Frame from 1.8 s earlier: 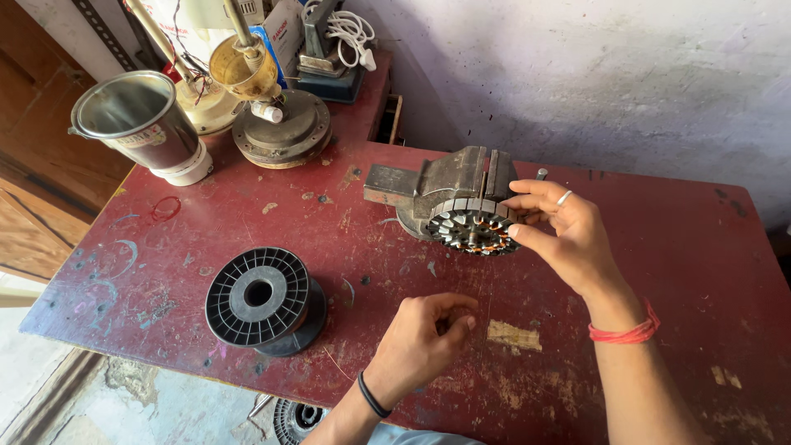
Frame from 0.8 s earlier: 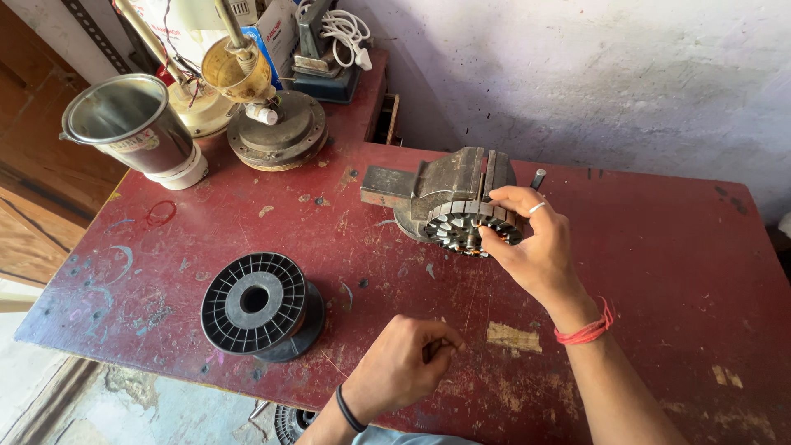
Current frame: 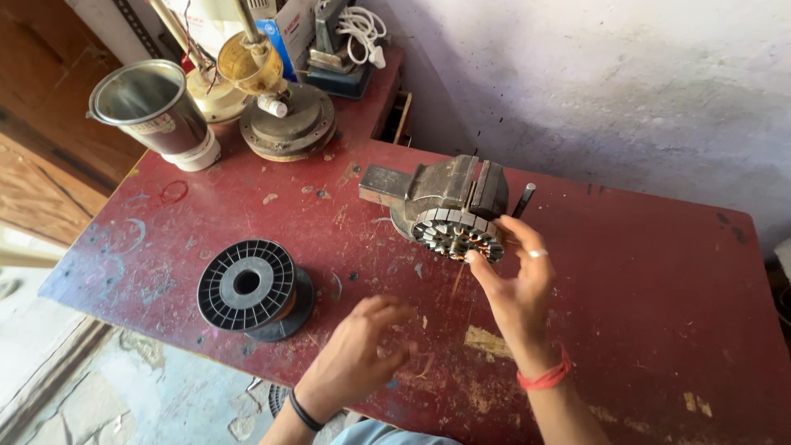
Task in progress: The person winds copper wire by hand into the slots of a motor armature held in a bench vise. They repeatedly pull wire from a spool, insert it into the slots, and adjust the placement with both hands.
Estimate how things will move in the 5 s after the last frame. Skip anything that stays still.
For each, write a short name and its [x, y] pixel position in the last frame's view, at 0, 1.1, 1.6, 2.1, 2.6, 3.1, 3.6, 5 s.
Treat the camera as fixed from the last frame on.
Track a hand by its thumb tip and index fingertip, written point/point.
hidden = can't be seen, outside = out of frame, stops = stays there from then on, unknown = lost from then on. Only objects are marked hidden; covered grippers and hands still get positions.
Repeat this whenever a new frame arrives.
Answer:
black spool of copper wire: [255, 290] [255, 290] [255, 290] [255, 290] [255, 292] [304, 284] [353, 256] [202, 243]
thin copper wire strand: [455, 290] [423, 329] [446, 277] [432, 303] [451, 304] hidden hidden [513, 398]
left hand: [411, 349]/[411, 314] [466, 243]/[469, 213] [465, 240]/[470, 217] [450, 239]/[464, 212] [300, 298]/[284, 245] [315, 288]/[287, 227] [318, 249]/[307, 201] [149, 226]/[169, 214]
right hand: [475, 257]/[501, 224] [402, 361]/[404, 363] [453, 286]/[450, 280] [426, 325]/[422, 331] [448, 339]/[449, 323] [363, 371]/[373, 309] [373, 332]/[428, 238] [590, 406]/[624, 422]

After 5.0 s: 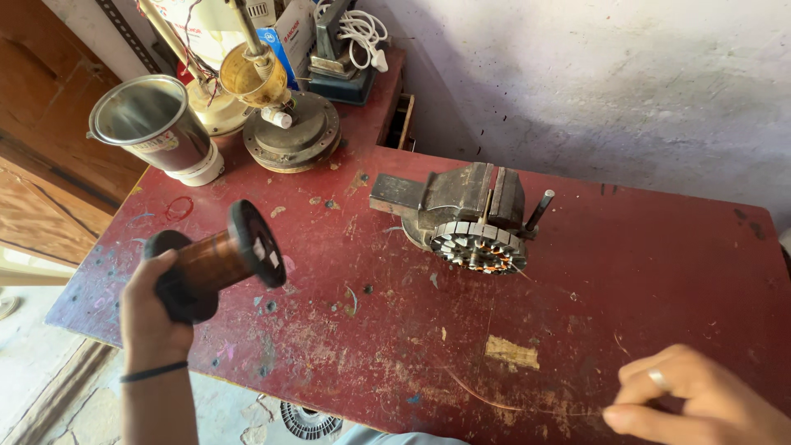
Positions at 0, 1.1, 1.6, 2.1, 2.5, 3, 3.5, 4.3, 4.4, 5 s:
black spool of copper wire: [216, 261] [298, 247] [293, 275] [253, 298] stops
thin copper wire strand: [544, 409] hidden [441, 330] [490, 291] [488, 274] [475, 321] [478, 317] [495, 244] stops
left hand: [166, 249]/[183, 234] [260, 238]/[255, 202] [276, 261]/[250, 220] [301, 289]/[253, 253] [354, 266]/[345, 235] [476, 282]/[498, 259] [489, 291]/[503, 269] [481, 253]/[485, 253] [484, 254]/[486, 257] [494, 271]/[481, 261]
right hand: [624, 414]/[661, 430] [383, 346]/[418, 238] [441, 339]/[434, 324] [471, 347]/[479, 318] [487, 282]/[493, 274] [482, 330]/[475, 328] [477, 329]/[474, 329] [512, 232]/[511, 226] [507, 220]/[506, 219] [496, 206]/[496, 209]

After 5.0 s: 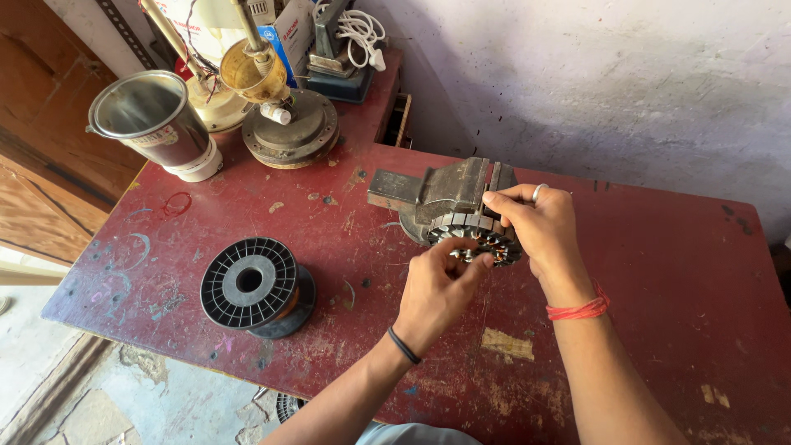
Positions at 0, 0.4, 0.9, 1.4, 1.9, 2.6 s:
thin copper wire strand: [486, 229] [485, 266] [479, 279] [483, 276] [483, 279] [492, 284]
left hand: [487, 258]/[475, 250] [482, 302]/[458, 322] [468, 319]/[451, 340] [482, 311]/[460, 332] [481, 312]/[457, 332] [487, 328]/[469, 344]

